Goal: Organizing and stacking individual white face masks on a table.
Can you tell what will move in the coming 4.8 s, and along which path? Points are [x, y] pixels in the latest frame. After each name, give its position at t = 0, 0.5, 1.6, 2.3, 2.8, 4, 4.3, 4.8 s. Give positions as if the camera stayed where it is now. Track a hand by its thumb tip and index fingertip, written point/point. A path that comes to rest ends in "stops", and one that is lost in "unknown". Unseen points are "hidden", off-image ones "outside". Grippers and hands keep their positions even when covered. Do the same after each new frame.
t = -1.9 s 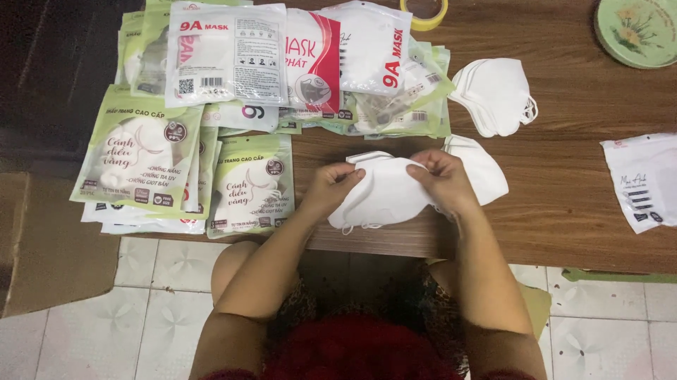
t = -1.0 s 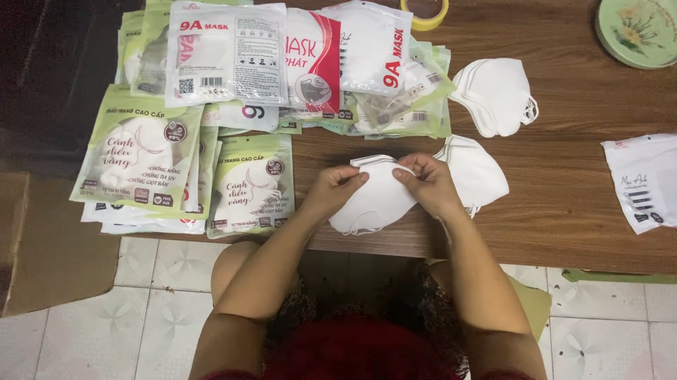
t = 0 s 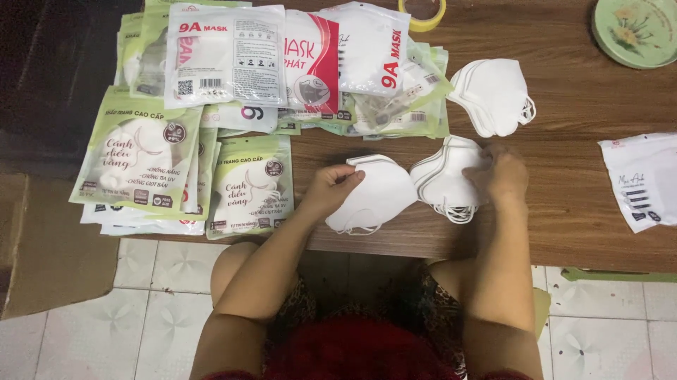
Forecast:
white face mask: [456, 177] [449, 177] [378, 198] [373, 196] [372, 198] hidden hidden hidden
white face mask: hidden hidden [461, 174] [461, 174] [455, 177] [380, 197] [377, 200] [375, 200]
right hand: [469, 173]/[484, 157] [476, 156]/[477, 154] [393, 175]/[393, 173] [461, 166]/[467, 149] [465, 171]/[483, 145] [392, 179]/[397, 175] [386, 180]/[391, 176] [387, 181]/[390, 174]

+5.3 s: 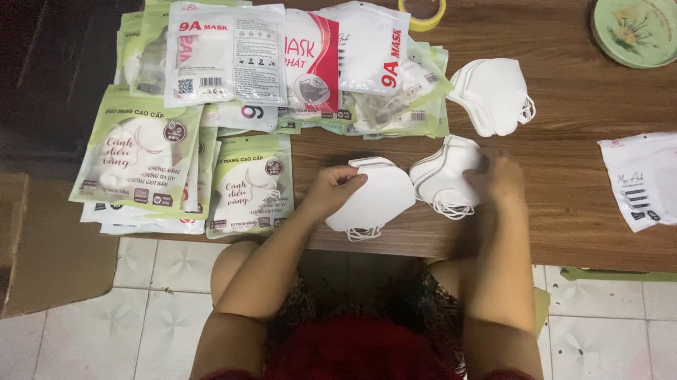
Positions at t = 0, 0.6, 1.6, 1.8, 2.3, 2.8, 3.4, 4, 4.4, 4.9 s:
white face mask: [455, 176] [451, 182] [379, 198] [376, 199] [373, 200] [373, 200] [368, 197] hidden hidden hidden
white face mask: hidden hidden [464, 174] [464, 174] [464, 174] [464, 174] [452, 179] [392, 198] [377, 201] [374, 201]
right hand: [469, 175]/[480, 154] [467, 173]/[474, 163] [386, 192]/[395, 177] [385, 194]/[394, 178] [381, 195]/[389, 179] [459, 170]/[479, 149] [468, 164]/[475, 155] [403, 183]/[407, 177] [389, 185]/[395, 181] [387, 186]/[390, 178]

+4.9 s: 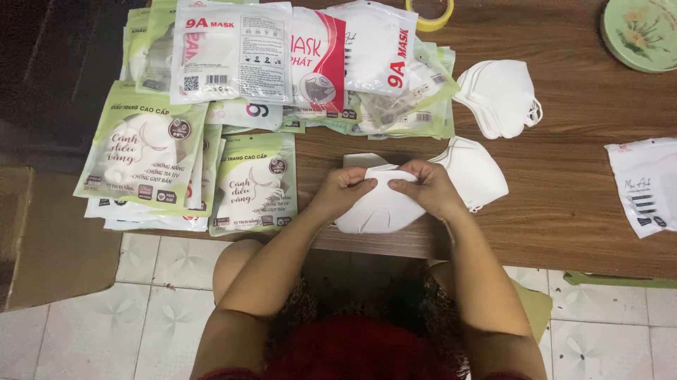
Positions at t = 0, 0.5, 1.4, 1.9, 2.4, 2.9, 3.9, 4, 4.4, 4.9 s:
stack of white face masks: [379, 199] [377, 197] [372, 191] [368, 192] [372, 197] [374, 196] [371, 195] [371, 195] [370, 193] [367, 190]
white face mask: [474, 173] [474, 173] [456, 178] [435, 193] [386, 199] [377, 197] [373, 197] [374, 197] [372, 195] [368, 192]
white face mask: hidden hidden hidden hidden [474, 172] [474, 172] [455, 177] [456, 176] [459, 174] [441, 189]
left hand: [378, 182]/[381, 179] [369, 179]/[377, 165] [358, 174]/[370, 168] [364, 171]/[369, 165] [371, 170]/[373, 171] [366, 171]/[369, 172] [363, 171]/[365, 173] [363, 171]/[366, 173] [362, 169]/[365, 172] [359, 167]/[363, 170]
right hand: [391, 186]/[394, 178] [385, 186]/[389, 174] [473, 171]/[487, 159] [439, 176]/[441, 168] [398, 180]/[401, 175] [396, 177]/[399, 168] [467, 169]/[489, 152] [470, 172]/[487, 156] [473, 157]/[484, 150] [450, 175]/[455, 169]

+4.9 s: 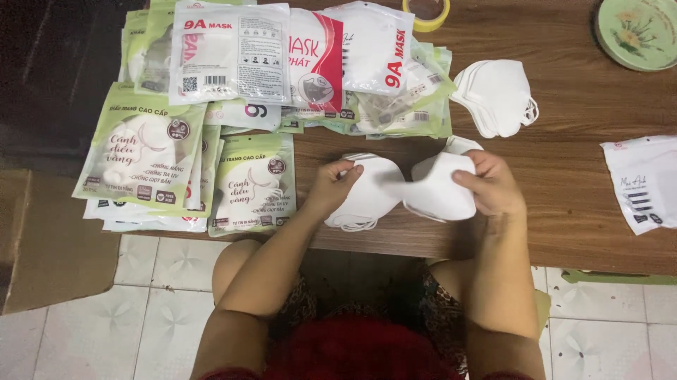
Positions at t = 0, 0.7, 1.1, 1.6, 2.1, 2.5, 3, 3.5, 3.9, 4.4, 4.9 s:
white face mask: [439, 188] [386, 198] [378, 199] [374, 197] [371, 197] [369, 196] [365, 192] hidden hidden hidden hidden
white face mask: hidden [465, 171] [465, 171] [465, 171] [465, 171] [453, 177] [432, 182] [389, 193] [379, 195] [371, 187] [369, 185]
white face mask: hidden hidden hidden hidden hidden hidden hidden [470, 168] [470, 168] [470, 168] [449, 173]
left hand: [358, 167]/[362, 170] [365, 172]/[369, 175] [369, 175]/[373, 178] [364, 170]/[369, 174] [363, 172]/[368, 174] [360, 170]/[363, 171] [356, 164]/[362, 167] [365, 168]/[370, 167] [369, 172]/[374, 169] [358, 164]/[365, 164] [353, 159]/[360, 161]
right hand: [448, 174]/[453, 168] [393, 182]/[398, 182] [387, 183]/[390, 183] [406, 169]/[408, 166] [460, 173]/[484, 154] [473, 156]/[479, 147] [456, 156]/[461, 150] [403, 174]/[407, 171] [392, 175]/[396, 173] [420, 159]/[423, 155] [454, 170]/[482, 146]

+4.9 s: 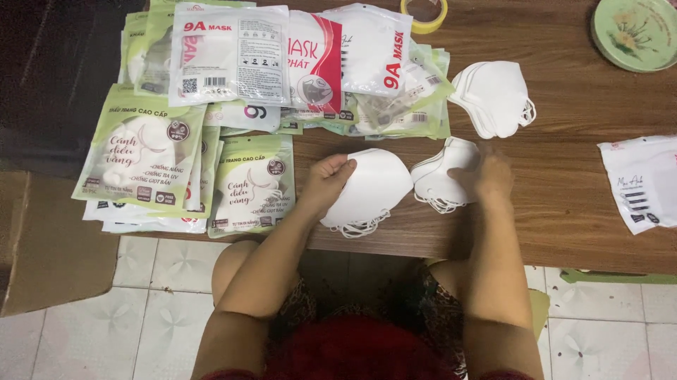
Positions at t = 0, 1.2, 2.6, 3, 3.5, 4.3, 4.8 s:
white face mask: [449, 174] [386, 199] [385, 183] [375, 185] [383, 188] [383, 193] [371, 197]
white face mask: hidden [468, 167] [468, 167] [468, 167] [468, 167] [453, 172] [450, 172]
left hand: [352, 161]/[360, 162] [362, 171]/[367, 171] [353, 158]/[358, 157] [356, 159]/[363, 158] [369, 180]/[376, 165] [360, 179]/[364, 170] [357, 182]/[364, 175]
right hand: [453, 171]/[481, 146] [396, 179]/[398, 173] [417, 171]/[419, 165] [397, 176]/[402, 171] [398, 175]/[405, 171] [471, 178]/[487, 162] [473, 179]/[480, 172]

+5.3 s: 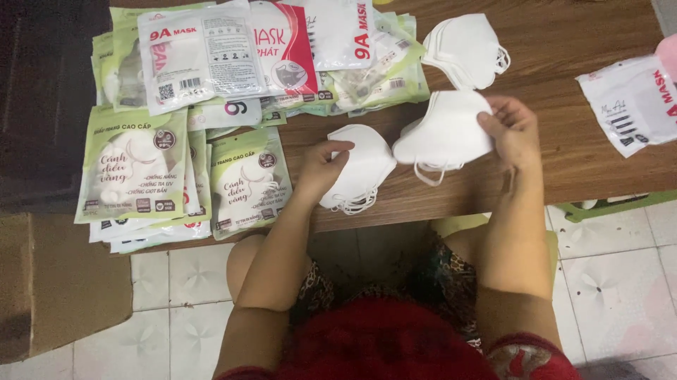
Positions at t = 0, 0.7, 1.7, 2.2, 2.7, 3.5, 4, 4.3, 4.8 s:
white face mask: [446, 132] [379, 157] [375, 154] [367, 158] [367, 158] [361, 153] [375, 158] [368, 159] [362, 159]
left hand: [345, 153]/[351, 145] [349, 142]/[354, 142] [346, 139]/[348, 141] [348, 142]/[349, 142] [347, 140]/[351, 141] [334, 134]/[341, 137] [341, 138]/[345, 141] [349, 140]/[350, 143] [347, 146]/[348, 148]
right hand: [474, 116]/[479, 103] [393, 136]/[394, 125] [400, 126]/[401, 123] [393, 131]/[393, 130] [388, 130]/[385, 126] [390, 126]/[391, 125] [403, 123]/[403, 121] [395, 128]/[395, 126] [376, 147]/[380, 124]

